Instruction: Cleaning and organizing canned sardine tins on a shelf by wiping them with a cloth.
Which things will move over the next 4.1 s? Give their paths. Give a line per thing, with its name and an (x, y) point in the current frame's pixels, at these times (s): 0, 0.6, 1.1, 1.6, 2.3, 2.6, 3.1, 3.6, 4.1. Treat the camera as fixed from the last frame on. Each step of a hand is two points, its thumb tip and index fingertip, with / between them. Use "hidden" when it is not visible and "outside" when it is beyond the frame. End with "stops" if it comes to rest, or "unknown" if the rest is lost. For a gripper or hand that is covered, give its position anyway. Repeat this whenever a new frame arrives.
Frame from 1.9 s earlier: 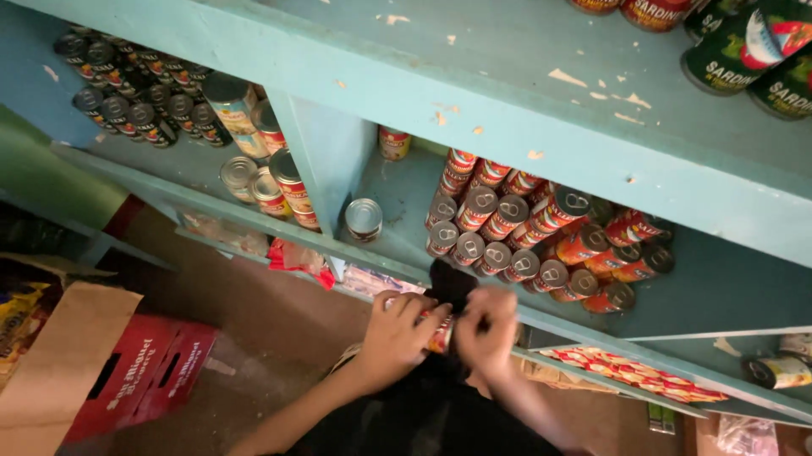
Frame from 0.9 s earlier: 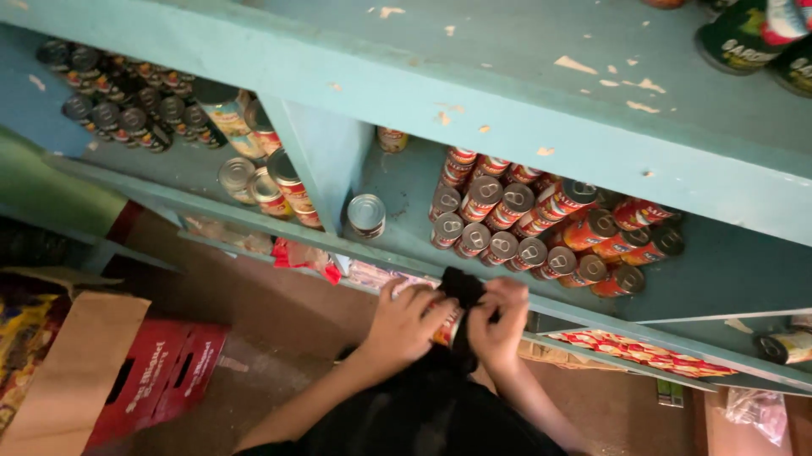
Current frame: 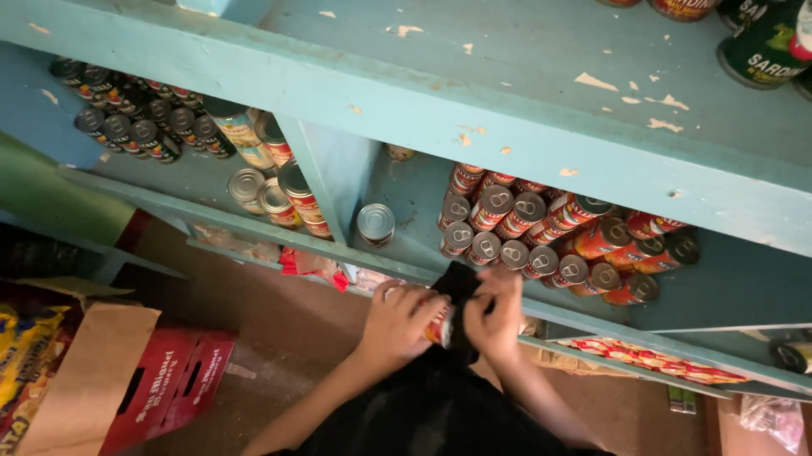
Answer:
red sardine can: (429, 323) (426, 324) (430, 330) (425, 332) (443, 343) (437, 337) (436, 335) (423, 306) (427, 311)
black cloth: (458, 298) (453, 294) (453, 299) (444, 298) (469, 310) (461, 305) (458, 312) (448, 298) (453, 294)
left hand: (439, 326)/(443, 295) (433, 329)/(438, 296) (436, 340)/(441, 302) (432, 338)/(434, 304) (444, 356)/(455, 317) (439, 348)/(446, 311) (439, 346)/(443, 309) (435, 325)/(438, 288) (430, 334)/(440, 293)
right hand: (482, 299)/(486, 279) (470, 306)/(471, 291) (472, 302)/(472, 290) (455, 314)/(463, 296) (485, 313)/(497, 290) (472, 316)/(481, 292) (473, 306)/(475, 298) (459, 307)/(454, 307) (467, 299)/(461, 282)

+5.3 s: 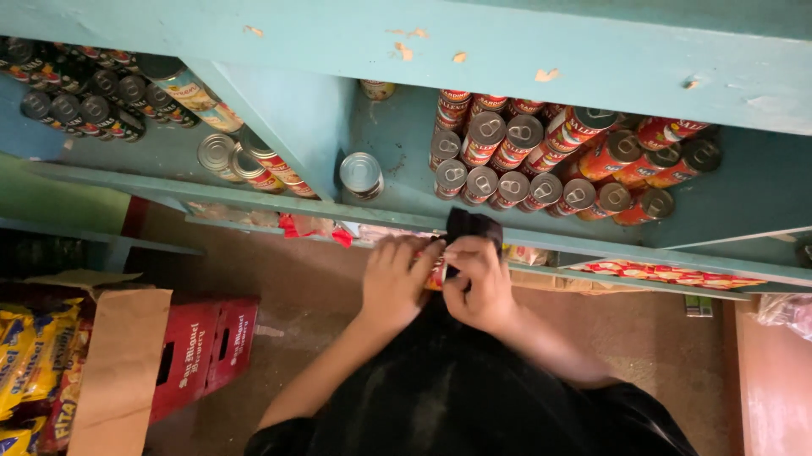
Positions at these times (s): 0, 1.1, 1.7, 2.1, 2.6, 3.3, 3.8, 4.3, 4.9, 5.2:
red sardine can: (429, 267) (425, 269) (407, 252) (434, 259) (436, 252) (439, 272) (413, 242) (424, 266) (405, 240) (418, 249)
black cloth: (467, 238) (464, 241) (459, 256) (462, 281) (460, 278) (467, 276) (429, 289) (446, 268) (436, 249) (442, 267)
left hand: (434, 275)/(440, 246) (432, 281)/(438, 248) (438, 268)/(415, 234) (425, 228)/(420, 227) (417, 229)/(421, 221) (436, 256)/(442, 245) (396, 224)/(397, 215) (396, 238)/(415, 229) (422, 241)/(407, 214) (431, 249)/(402, 211)
right hand: (467, 265)/(457, 261) (464, 263)/(457, 260) (498, 234)/(508, 206) (469, 223)/(475, 219) (465, 213)/(469, 214) (473, 215)/(487, 194) (435, 244)/(438, 243) (456, 231)/(465, 225) (440, 248)/(442, 249) (457, 232)/(477, 221)

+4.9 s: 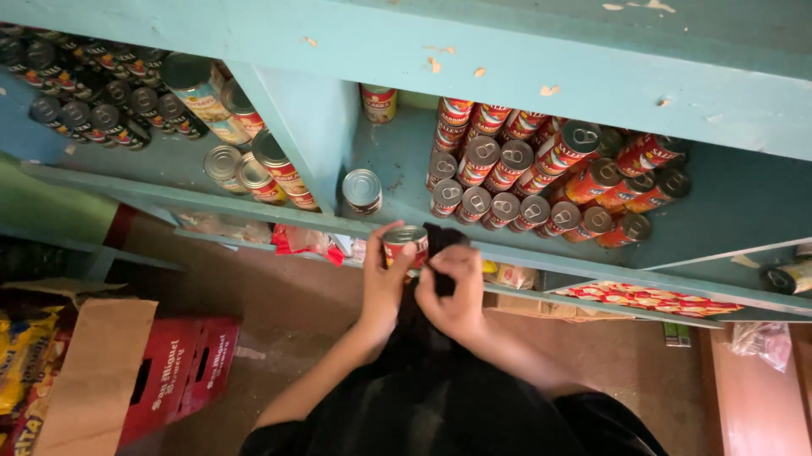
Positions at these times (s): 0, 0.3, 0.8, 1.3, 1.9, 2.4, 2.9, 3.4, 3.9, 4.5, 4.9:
red sardine can: (406, 251) (418, 260) (423, 264) (439, 294) (418, 263) (430, 273) (412, 251) (439, 277) (437, 245) (440, 276) (438, 262)
black cloth: (436, 260) (441, 278) (441, 288) (465, 278) (441, 276) (454, 276) (445, 258) (467, 268) (447, 283) (469, 275) (464, 273)
left hand: (423, 252)/(408, 226) (431, 260)/(404, 224) (418, 249)/(412, 220) (441, 280)/(426, 256) (428, 255)/(413, 235) (442, 267)/(426, 232) (416, 244)/(404, 225) (429, 260)/(430, 241) (442, 260)/(424, 228) (443, 270)/(435, 239) (445, 273)/(424, 232)
right hand: (440, 259)/(442, 259) (455, 246)/(475, 235) (450, 246)/(462, 239) (475, 232)/(487, 219) (450, 245)/(455, 239) (467, 225)/(478, 214) (444, 250)/(449, 242) (479, 229)/(484, 219) (471, 238)/(481, 234) (482, 227)/(486, 218) (482, 231)/(487, 223)

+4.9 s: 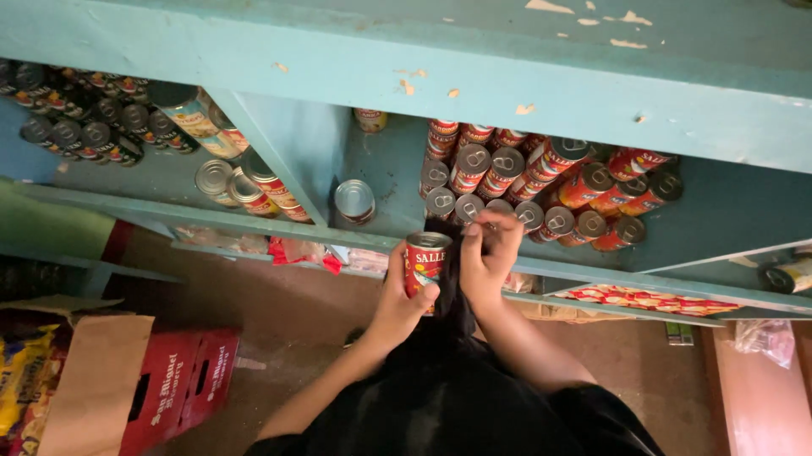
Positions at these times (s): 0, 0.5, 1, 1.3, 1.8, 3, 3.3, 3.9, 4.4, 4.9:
red sardine can: (426, 269) (415, 277) (405, 264) (413, 261) (412, 276) (417, 292) (408, 266) (393, 262) (400, 268) (403, 290)
black cloth: (452, 279) (440, 265) (439, 261) (445, 254) (435, 277) (444, 277) (436, 277) (422, 268) (424, 289) (429, 289)
left hand: (434, 280)/(412, 239) (414, 282)/(404, 236) (400, 263)/(394, 232) (413, 265)/(408, 232) (412, 266)/(408, 244) (436, 290)/(410, 246) (413, 268)/(395, 229) (408, 267)/(395, 238) (414, 270)/(400, 248) (409, 273)/(398, 246)
right hand: (468, 236)/(473, 229) (460, 252)/(457, 253) (438, 265)/(436, 268) (447, 258)/(450, 256) (447, 263)/(450, 262) (462, 246)/(458, 245) (448, 258)/(449, 257) (434, 263)/(434, 263) (435, 258)/(436, 256) (435, 252)/(436, 248)

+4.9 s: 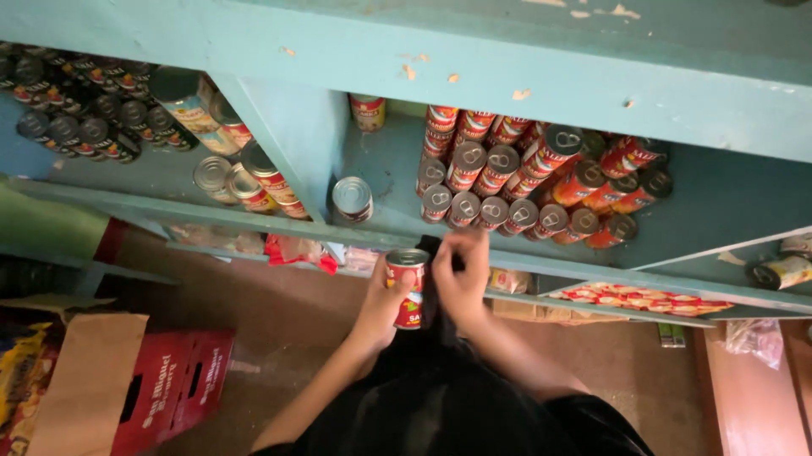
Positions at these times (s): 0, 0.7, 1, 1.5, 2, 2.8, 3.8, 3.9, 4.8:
red sardine can: (406, 288) (385, 296) (343, 267) (319, 290) (297, 294) (305, 293) (359, 324) (367, 284) (363, 284)
black cloth: (433, 286) (408, 274) (363, 273) (326, 294) (314, 294) (313, 307) (387, 338) (363, 330) (360, 326)
left hand: (413, 271)/(401, 245) (386, 274)/(383, 260) (329, 256)/(347, 250) (333, 292)/(327, 261) (287, 274)/(304, 242) (299, 277)/(322, 238) (360, 311)/(389, 283) (358, 275)/(391, 254) (348, 261)/(384, 245)
right hand: (439, 250)/(441, 245) (420, 243)/(415, 245) (360, 273)/(359, 272) (341, 272)/(341, 270) (333, 261)/(332, 257) (343, 278)/(345, 279) (423, 309)/(435, 303) (390, 302)/(400, 301) (396, 292)/(407, 287)

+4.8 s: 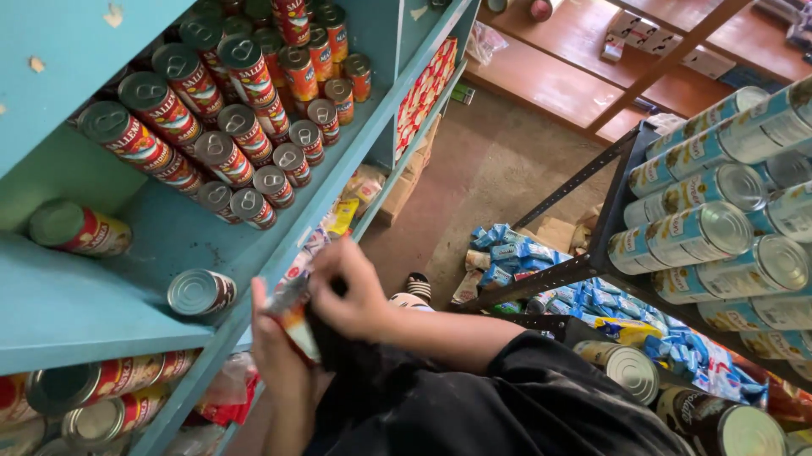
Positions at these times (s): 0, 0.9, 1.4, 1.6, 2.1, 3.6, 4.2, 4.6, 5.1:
red sardine can: (297, 319) (298, 326) (277, 331) (277, 302) (295, 318) (281, 334) (273, 334) (283, 332) (279, 340)
black cloth: (332, 332) (338, 333) (329, 345) (326, 329) (322, 332) (300, 339) (294, 349) (316, 357) (316, 352)
left hand: (261, 324)/(268, 285) (303, 340)/(229, 314) (261, 320)/(264, 300) (220, 314)/(255, 286) (258, 320)/(267, 303) (242, 337)/(249, 324) (237, 338)/(228, 329) (251, 333)/(236, 325) (257, 347)/(232, 336)
right hand: (314, 284)/(313, 270) (316, 275)/(312, 260) (306, 294)/(298, 286) (323, 269)/(329, 260) (313, 273)/(311, 270) (298, 330)/(323, 325) (295, 331)/(307, 329) (319, 276)/(314, 269) (321, 290)/(316, 271)

